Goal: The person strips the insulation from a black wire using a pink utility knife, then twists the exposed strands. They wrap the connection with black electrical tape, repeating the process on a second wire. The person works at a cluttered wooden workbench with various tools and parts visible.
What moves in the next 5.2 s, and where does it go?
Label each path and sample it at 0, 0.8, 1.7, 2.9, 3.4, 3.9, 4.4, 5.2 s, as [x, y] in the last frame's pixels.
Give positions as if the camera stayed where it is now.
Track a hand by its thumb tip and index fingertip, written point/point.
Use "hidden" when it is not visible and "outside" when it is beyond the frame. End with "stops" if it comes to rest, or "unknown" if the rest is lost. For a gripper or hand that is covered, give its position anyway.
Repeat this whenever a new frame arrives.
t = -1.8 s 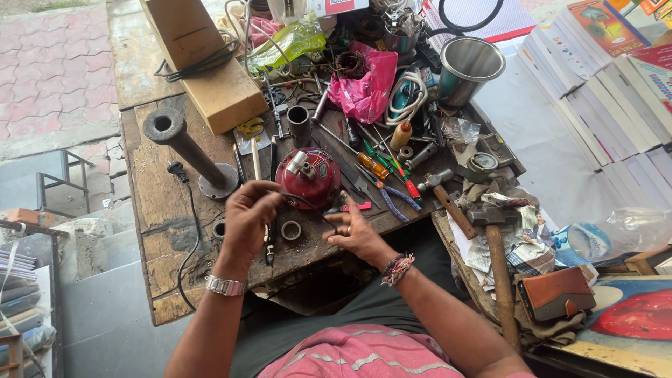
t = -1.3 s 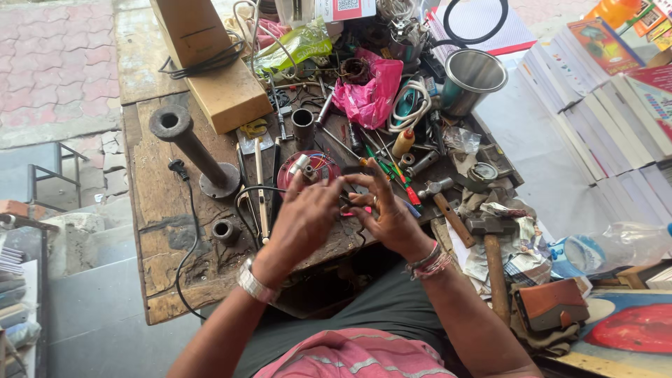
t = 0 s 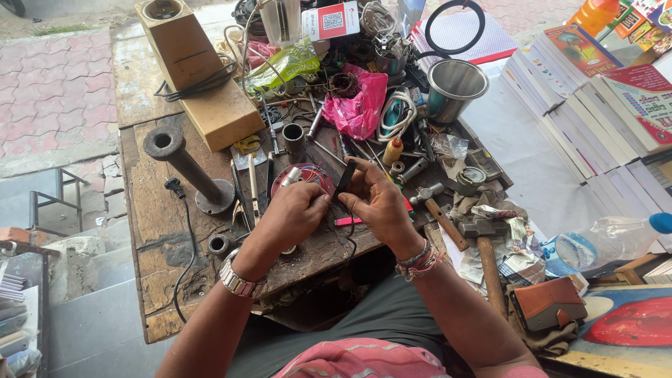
black power cord with plug: [334, 202] [338, 208] [330, 200] [339, 214] [335, 208] [334, 212] [330, 211] [342, 206]
left hand: [329, 197]/[323, 203] [332, 211]/[326, 211] [325, 201]/[325, 191] [336, 217]/[332, 211] [330, 205]/[322, 210] [333, 209]/[327, 207] [329, 199]/[315, 202] [336, 194]/[330, 199]
right hand: [341, 197]/[347, 159] [347, 189]/[365, 169] [334, 206]/[333, 193] [354, 200]/[343, 208] [336, 219]/[340, 206] [330, 213]/[327, 217] [324, 218]/[337, 210] [352, 201]/[354, 190]

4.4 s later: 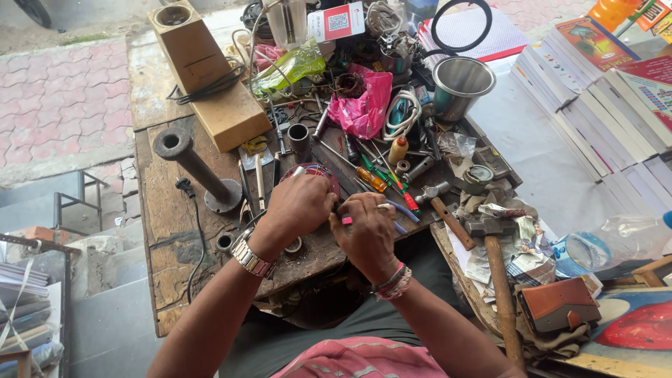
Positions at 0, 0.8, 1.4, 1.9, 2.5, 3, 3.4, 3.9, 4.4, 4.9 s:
black power cord with plug: [335, 210] [348, 205] [347, 206] [349, 202] [351, 208] [349, 208] [344, 202] [336, 205] [329, 200] [325, 193]
left hand: [334, 198]/[321, 201] [341, 193]/[335, 198] [343, 209]/[340, 205] [340, 197]/[338, 203] [340, 201]/[338, 206] [342, 207]/[341, 203] [332, 207]/[332, 202] [320, 206]/[319, 202] [290, 197]/[286, 199] [307, 250]/[301, 248]
right hand: [329, 216]/[342, 209] [357, 200]/[360, 189] [347, 213]/[349, 205] [333, 222]/[352, 197] [357, 204]/[358, 199] [354, 205]/[343, 213] [357, 205]/[358, 199] [351, 208]/[349, 213] [366, 207]/[361, 204] [355, 200]/[353, 197]

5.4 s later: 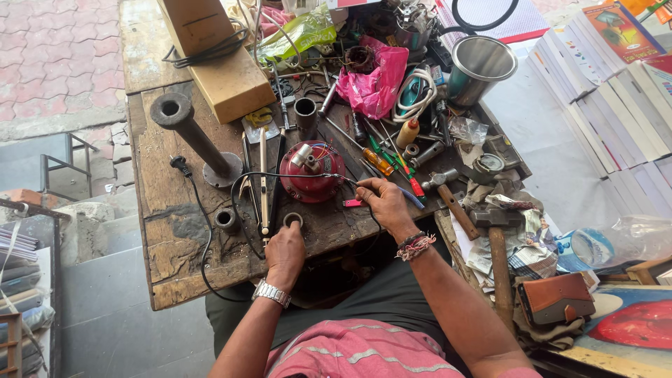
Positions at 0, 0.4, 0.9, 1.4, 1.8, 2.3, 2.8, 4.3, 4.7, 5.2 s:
black power cord with plug: [328, 175] [325, 172] [326, 174] [327, 177] [325, 174] [328, 176] [319, 185] [322, 192] stops
roll of black electrical tape: [293, 220] [340, 207] [338, 204] [329, 200] [326, 195] [335, 208] [316, 213] [329, 218] [337, 210] [333, 209]
left hand: [295, 227]/[295, 225] [340, 224]/[339, 213] [334, 219]/[340, 211] [309, 205]/[325, 207] [308, 201]/[329, 199] [341, 223]/[336, 209] [328, 213]/[319, 205] [334, 203]/[337, 206] [337, 208]/[340, 202] [337, 211]/[334, 200]
right hand: [354, 187]/[352, 182] [352, 192]/[352, 183] [351, 197]/[349, 193] [351, 200]/[347, 194] [341, 204]/[341, 190] [347, 202]/[348, 201] [338, 214]/[340, 211] [341, 210]/[341, 195] [345, 206]/[342, 195] [343, 211]/[339, 206]

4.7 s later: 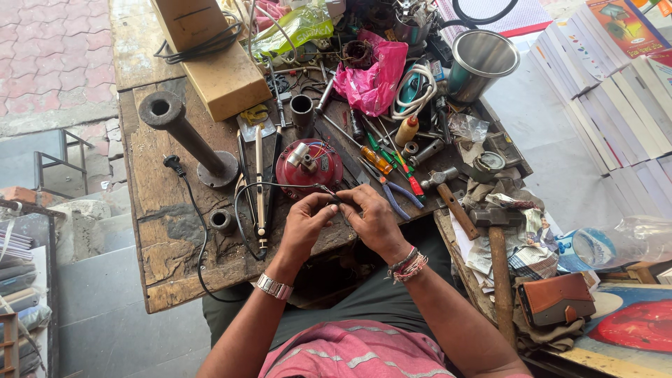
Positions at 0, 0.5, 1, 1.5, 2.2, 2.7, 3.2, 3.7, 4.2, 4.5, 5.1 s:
black power cord with plug: [323, 189] [322, 192] [311, 191] [318, 195] [324, 196] [338, 207] [344, 208] [349, 199] [339, 196] [335, 196] [345, 202]
roll of black electrical tape: [334, 210] [331, 209] [331, 191] [330, 209] [336, 200] [330, 216] [338, 202] [347, 188] [342, 210] [346, 210] [347, 217]
left hand: [335, 206]/[338, 201] [335, 209]/[332, 199] [326, 205]/[333, 194] [330, 204]/[325, 202] [322, 200]/[318, 194] [344, 190]/[328, 191] [351, 201]/[355, 194] [345, 189]/[348, 171] [342, 215]/[335, 205] [339, 220]/[329, 215] [345, 214]/[344, 194]
right hand: [343, 205]/[339, 194] [340, 210]/[337, 205] [339, 214]/[338, 207] [341, 215]/[339, 207] [341, 212]/[348, 209] [348, 216]/[351, 214] [349, 217]/[354, 215] [352, 202]/[352, 196] [358, 193]/[352, 200] [363, 196]/[357, 200] [359, 201]/[353, 196]

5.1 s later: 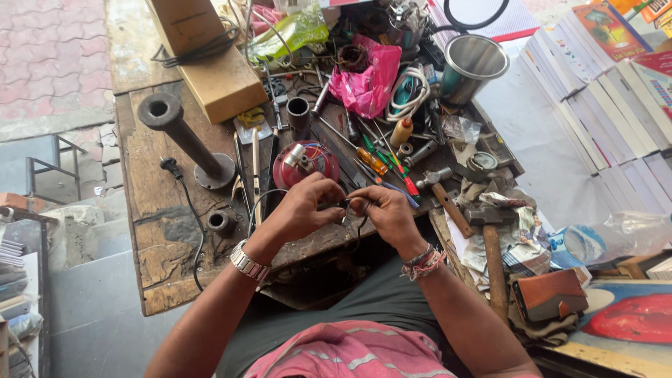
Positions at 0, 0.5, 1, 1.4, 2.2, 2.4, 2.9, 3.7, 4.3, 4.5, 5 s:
black power cord with plug: [341, 203] [342, 205] [341, 201] [341, 196] [346, 203] [347, 202] [348, 194] [335, 196] [350, 187] [351, 190] [347, 195]
roll of black electrical tape: [344, 217] [343, 190] [335, 185] [335, 189] [337, 187] [336, 186] [340, 210] [337, 184] [342, 202] [343, 211] [337, 213]
left hand: [342, 215]/[341, 195] [338, 211]/[337, 170] [338, 182]/[339, 178] [339, 207]/[338, 180] [344, 206]/[340, 174] [347, 196]/[339, 176] [344, 229]/[348, 200] [338, 202]/[340, 166] [345, 222]/[345, 183] [346, 230]/[346, 194] [345, 196]/[340, 193]
right hand: [356, 202]/[349, 197] [352, 202]/[348, 205] [345, 205]/[344, 201] [350, 197]/[349, 194] [346, 207]/[348, 204] [345, 207]/[346, 201] [350, 197]/[350, 195] [347, 201]/[346, 198] [359, 189]/[357, 191] [358, 190]/[354, 192] [348, 200]/[351, 195]

